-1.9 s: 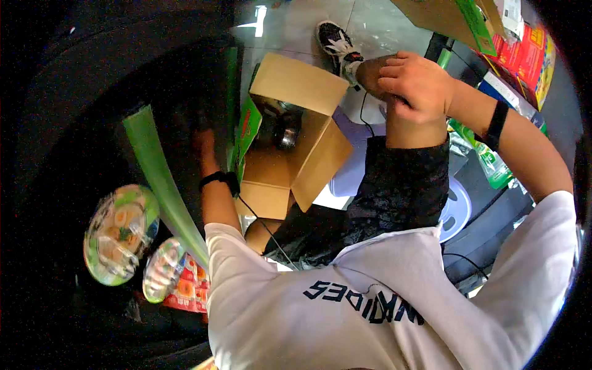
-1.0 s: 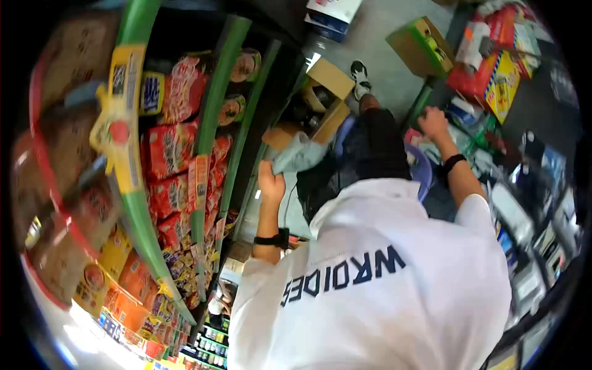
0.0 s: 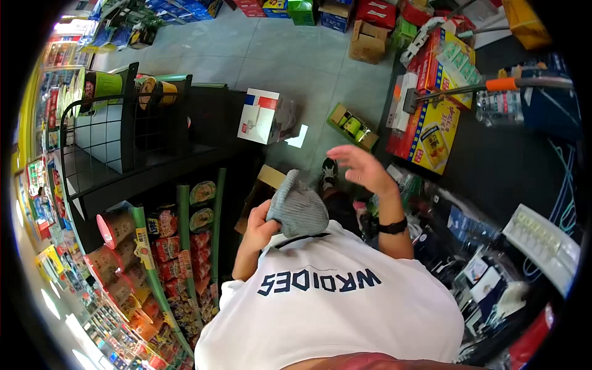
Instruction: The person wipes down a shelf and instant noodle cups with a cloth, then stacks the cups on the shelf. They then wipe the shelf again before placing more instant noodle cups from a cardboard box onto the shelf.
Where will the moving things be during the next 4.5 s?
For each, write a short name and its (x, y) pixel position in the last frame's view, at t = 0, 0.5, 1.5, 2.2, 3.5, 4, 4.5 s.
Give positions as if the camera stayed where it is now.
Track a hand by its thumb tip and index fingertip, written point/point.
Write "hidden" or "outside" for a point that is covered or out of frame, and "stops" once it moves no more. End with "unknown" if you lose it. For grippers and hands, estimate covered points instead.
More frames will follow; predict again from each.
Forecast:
gray cleaning cloth: (298, 207) (276, 145) (182, 0) outside (128, 47) (138, 48) (127, 59)
green instant noodle cup: (100, 90) (100, 90) (100, 90) (100, 90) (100, 90) (92, 101) (102, 114)
left hand: (274, 221)/(281, 207) (240, 150)/(256, 130) (174, 22)/(189, 18) outside (121, 56)/(118, 62) (89, 89)/(74, 111) (101, 90)/(99, 106)
right hand: (343, 171)/(334, 148) (290, 124)/(275, 121) outside outside (122, 44)/(126, 52) (131, 48)/(136, 56) (121, 57)/(126, 67)

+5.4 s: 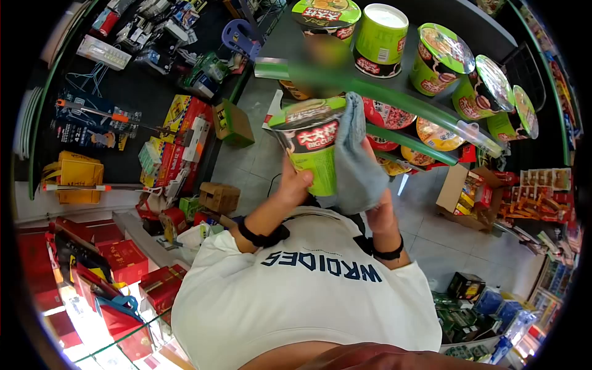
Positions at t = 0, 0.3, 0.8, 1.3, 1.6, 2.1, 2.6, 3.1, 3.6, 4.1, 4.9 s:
gray cleaning cloth: (358, 162) (346, 159) (320, 131) (288, 186) (335, 136) (318, 184) (304, 170) (332, 215) (357, 204) (376, 200) (396, 192)
green instant noodle cup: (311, 143) (313, 146) (288, 175) (260, 206) (301, 190) (296, 168) (290, 191) (285, 141) (264, 23) (284, 26) (284, 26)
green instant noodle cup: (327, 28) (327, 28) (327, 28) (327, 28) (327, 28) (327, 28) (327, 28) (327, 28) (327, 28) (327, 28) (334, 85)
left hand: (302, 162)/(299, 124) (329, 182)/(296, 138) (255, 180)/(299, 165) (264, 187)/(310, 182) (284, 185)/(313, 162) (294, 170)/(304, 142) (284, 196)/(304, 151) (272, 144)/(277, 121) (281, 42)/(255, 20) (295, 55)/(268, 31) (337, 114)/(322, 62)
right hand: (387, 192)/(370, 148) (323, 196)/(360, 136) (304, 180)/(317, 107) (275, 206)/(261, 150) (321, 130)/(331, 114) (301, 199)/(305, 154) (292, 186)/(297, 142) (352, 243)/(349, 167) (365, 211)/(383, 166) (402, 190)/(401, 167) (427, 185)/(418, 164)

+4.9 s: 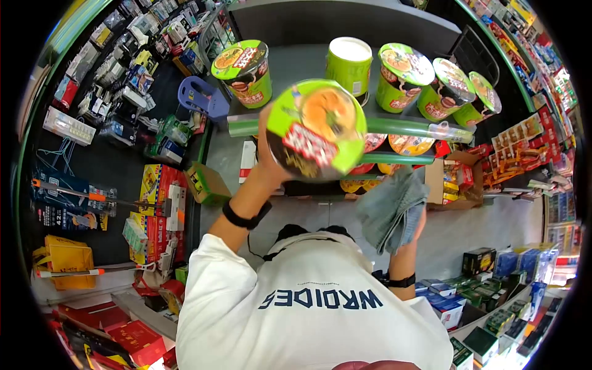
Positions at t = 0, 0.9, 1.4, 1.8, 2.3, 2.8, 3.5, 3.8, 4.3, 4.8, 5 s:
gray cleaning cloth: (392, 209) (317, 227) (364, 215) (317, 222) (356, 211) (400, 212) (392, 205) (387, 202) (385, 196) (387, 201) (387, 200)
green instant noodle cup: (314, 129) (292, 254) (290, 235) (294, 251) (296, 216) (210, 52) (225, 25) (234, 22) (234, 23) (217, 26) (229, 26)
left hand: (321, 156)/(297, 110) (293, 264)/(317, 224) (255, 215)/(312, 223) (279, 245)/(312, 222) (268, 192)/(308, 195) (215, 73)/(196, 46) (254, 43)/(213, 30) (258, 40)/(219, 27) (252, 36)/(229, 25) outside outside
right hand: (418, 192)/(404, 176) (322, 267)/(305, 204) (341, 227)/(352, 199) (316, 259)/(312, 200) (347, 219)/(367, 190) (391, 210)/(405, 200) (383, 209)/(395, 197) (379, 204)/(388, 193) (378, 198)/(387, 187) (382, 201)/(390, 191) (382, 201)/(390, 191)

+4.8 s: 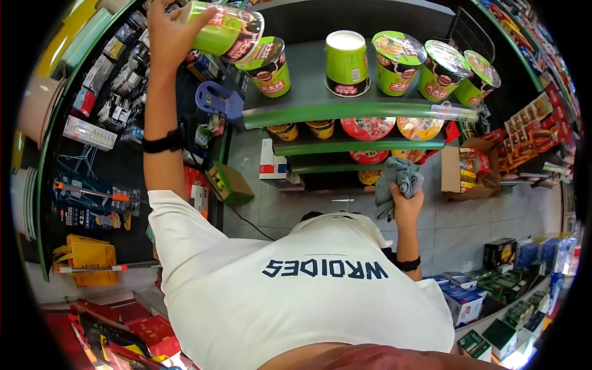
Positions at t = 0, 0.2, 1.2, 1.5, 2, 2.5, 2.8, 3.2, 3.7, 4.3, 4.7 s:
gray cleaning cloth: (398, 182) (397, 182) (386, 187) (386, 186) (395, 180) (400, 177) (402, 167) (399, 167) (394, 149) (394, 146) (391, 144)
green instant noodle cup: (266, 68) (266, 68) (266, 68) (266, 68) (282, 70) (289, 58) outside outside (266, 5) outside outside
green instant noodle cup: (225, 31) (233, 31) (247, 36) (250, 36) (253, 27) (254, 19) outside outside outside outside outside
green instant noodle cup: (347, 63) (347, 63) (347, 63) (347, 63) (347, 63) (347, 63) (347, 63) (347, 63) (347, 63) (341, 62) (360, 116)
left hand: (210, 7)/outside (233, 2)/outside outside outside (276, 54)/(238, 38) (271, 45)/(241, 31) outside outside outside (354, 64)/(315, 34) (373, 124)/(323, 78)
right hand: (392, 183)/(400, 173) (393, 182)/(400, 173) (381, 188)/(390, 176) (381, 186)/(387, 175) (390, 183)/(394, 172) (396, 179)/(399, 168) (398, 171)/(401, 160) (398, 169)/(402, 160) (393, 156)/(394, 143) (394, 151)/(393, 137) (392, 127)/(373, 132)

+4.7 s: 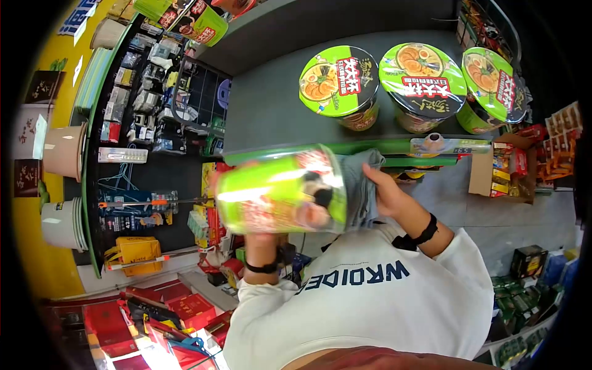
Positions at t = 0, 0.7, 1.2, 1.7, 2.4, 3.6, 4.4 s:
gray cleaning cloth: (359, 185) (334, 179) (301, 175) (318, 244) (323, 83) (494, 211) (481, 199)
green instant noodle cup: (280, 191) (311, 215) (277, 196) (266, 173) (277, 162) (276, 76) (311, 65)
green instant noodle cup: (340, 87) (340, 87) (340, 87) (340, 87) (340, 87) (340, 87) (353, 112)
left hand: (282, 209)/(234, 162) (308, 240)/(283, 197) (278, 209)/(264, 184) (244, 179)/(267, 167) (251, 174)/(285, 152) (259, 29)/outside (343, 115)/(306, 37)
right hand: (361, 164)/(340, 169) (342, 221)/(329, 169) (301, 215)/(291, 181) (318, 237)/(307, 218) (347, 103)/(309, 64) (476, 186)/(501, 174) (457, 179)/(474, 167)

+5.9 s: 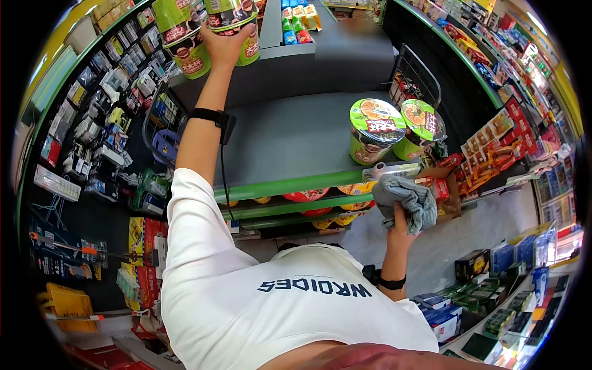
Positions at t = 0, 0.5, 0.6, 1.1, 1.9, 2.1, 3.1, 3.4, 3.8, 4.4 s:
gray cleaning cloth: (405, 200) (399, 205) (399, 204) (471, 178) (396, 109) (374, 108) (349, 166) (302, 114) (266, 133) (266, 133)
green instant noodle cup: (229, 12) (232, 9) (231, 10) (279, 8) (279, 8) (279, 8) hidden hidden hidden hidden
green instant noodle cup: (375, 130) (375, 130) (375, 130) (375, 130) (369, 125) (365, 135) (257, 138) (227, 207) (252, 219) (293, 210)
left hand: (252, 24)/(209, 17) (250, 23)/(215, 18) (251, 24)/(219, 17) (346, 159)/(324, 104) (387, 152)/(364, 115) (386, 150)/(369, 111) (277, 160)/(233, 133) (239, 227)/(203, 193) (255, 244)/(230, 199) (293, 241)/(290, 189)
right hand: (395, 200)/(405, 194) (392, 206)/(401, 199) (393, 206)/(401, 200) (459, 180)/(476, 172) (394, 124)/(400, 101) (377, 129)/(382, 102) (391, 142)/(369, 110) (321, 102)/(322, 104) (325, 106)/(329, 95) (400, 137)/(437, 132)

